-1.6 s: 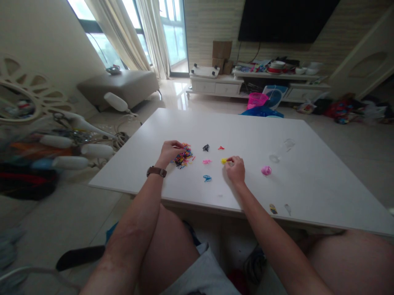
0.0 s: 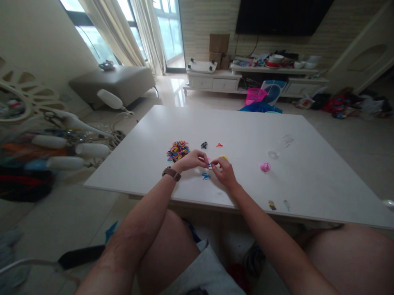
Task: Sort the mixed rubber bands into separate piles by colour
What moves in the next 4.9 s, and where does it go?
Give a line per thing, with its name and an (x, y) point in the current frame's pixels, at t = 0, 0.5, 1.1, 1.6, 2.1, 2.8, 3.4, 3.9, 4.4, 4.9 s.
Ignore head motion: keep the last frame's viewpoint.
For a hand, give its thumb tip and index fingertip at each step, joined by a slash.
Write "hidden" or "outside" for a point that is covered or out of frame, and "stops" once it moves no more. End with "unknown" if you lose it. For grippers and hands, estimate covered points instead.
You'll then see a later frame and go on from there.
blue rubber band: (209, 166) (212, 163) (208, 174) hidden hidden hidden hidden hidden hidden hidden
black rubber band: hidden (207, 170) (201, 156) (207, 161) (211, 161) (212, 160) (211, 149) (204, 145) hidden hidden
left hand: (209, 168)/(207, 165) (208, 171)/(207, 168) (202, 156)/(198, 155) (208, 163)/(206, 160) (203, 154)/(202, 153) (199, 152)/(202, 152) (177, 142)/(179, 141) (176, 147)/(177, 146) (180, 155)/(180, 153) (178, 149)/(177, 150)
right hand: (212, 165)/(211, 167) (216, 163)/(215, 165) (209, 173)/(209, 175) (210, 166)/(208, 163) (215, 163)/(212, 163) (215, 163)/(213, 163) (213, 149)/(211, 151) (206, 145)/(205, 144) (217, 160)/(214, 158) (217, 161)/(214, 159)

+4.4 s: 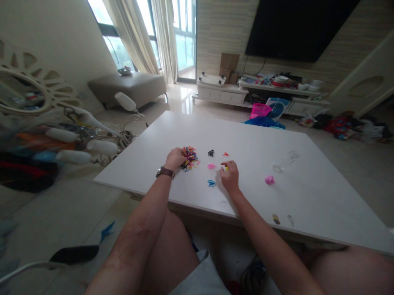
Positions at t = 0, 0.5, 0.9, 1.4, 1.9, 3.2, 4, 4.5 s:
blue rubber band: hidden hidden hidden hidden (206, 161) (212, 177) hidden hidden
left hand: (186, 160)/(187, 158) (185, 155)/(185, 155) (187, 153)/(185, 153) (190, 153)/(188, 152) (207, 160)/(204, 159) (214, 160)/(210, 160) (217, 164)/(214, 163) (217, 166)/(214, 164)
right hand: (223, 169)/(220, 166) (223, 169)/(220, 167) (223, 169)/(220, 167) (222, 169)/(219, 168) (215, 169)/(215, 170) (212, 175)/(213, 178) (218, 172)/(216, 168) (220, 170)/(218, 167)

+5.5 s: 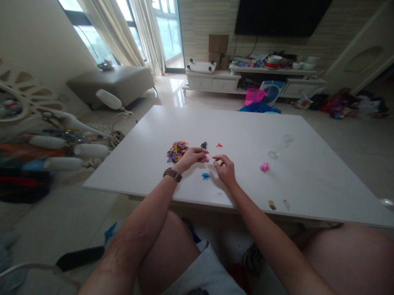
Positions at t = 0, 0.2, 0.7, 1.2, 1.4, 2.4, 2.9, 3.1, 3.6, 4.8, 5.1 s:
yellow rubber band: hidden (209, 157) (212, 157) (226, 156) (224, 157) hidden hidden hidden hidden hidden hidden
right hand: (215, 162)/(212, 159) (216, 162)/(213, 158) (215, 162)/(212, 157) (228, 158)/(224, 154) (227, 159)/(225, 157) (212, 164)/(208, 160) (217, 162)/(211, 160) (218, 161)/(214, 159) (217, 161)/(213, 159) stops

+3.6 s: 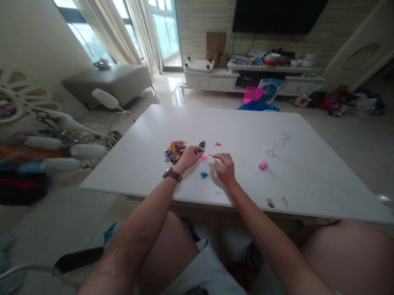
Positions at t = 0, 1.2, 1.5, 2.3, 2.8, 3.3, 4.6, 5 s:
left hand: (203, 154)/(205, 153) (212, 158)/(211, 155) stops

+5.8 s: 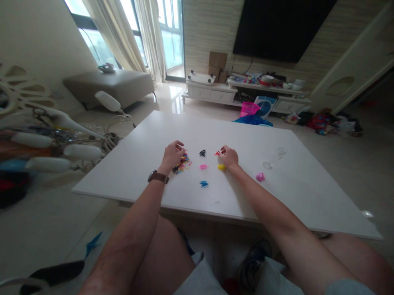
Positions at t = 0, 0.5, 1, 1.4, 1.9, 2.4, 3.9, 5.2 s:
left hand: (184, 150)/(185, 147) (174, 153)/(175, 152) (177, 165)/(176, 163) (176, 164)/(176, 163) (171, 164)/(173, 161) (175, 165)/(174, 164) (177, 161)/(176, 162) (181, 157)/(179, 159)
right hand: (221, 154)/(220, 152) (227, 162)/(226, 161) (224, 168)/(223, 167) stops

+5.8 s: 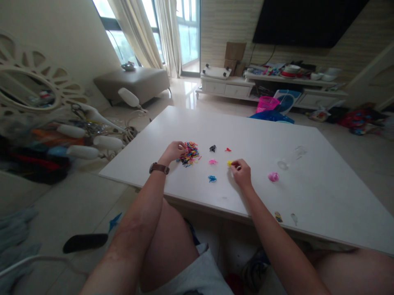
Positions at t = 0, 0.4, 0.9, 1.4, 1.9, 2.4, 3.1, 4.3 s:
left hand: (191, 152)/(187, 151) (188, 151)/(188, 149) (188, 154)/(188, 153) (189, 156)/(190, 157) (190, 154)/(189, 154) (190, 153)/(191, 153) (189, 159)/(189, 159) (206, 157)/(203, 157)

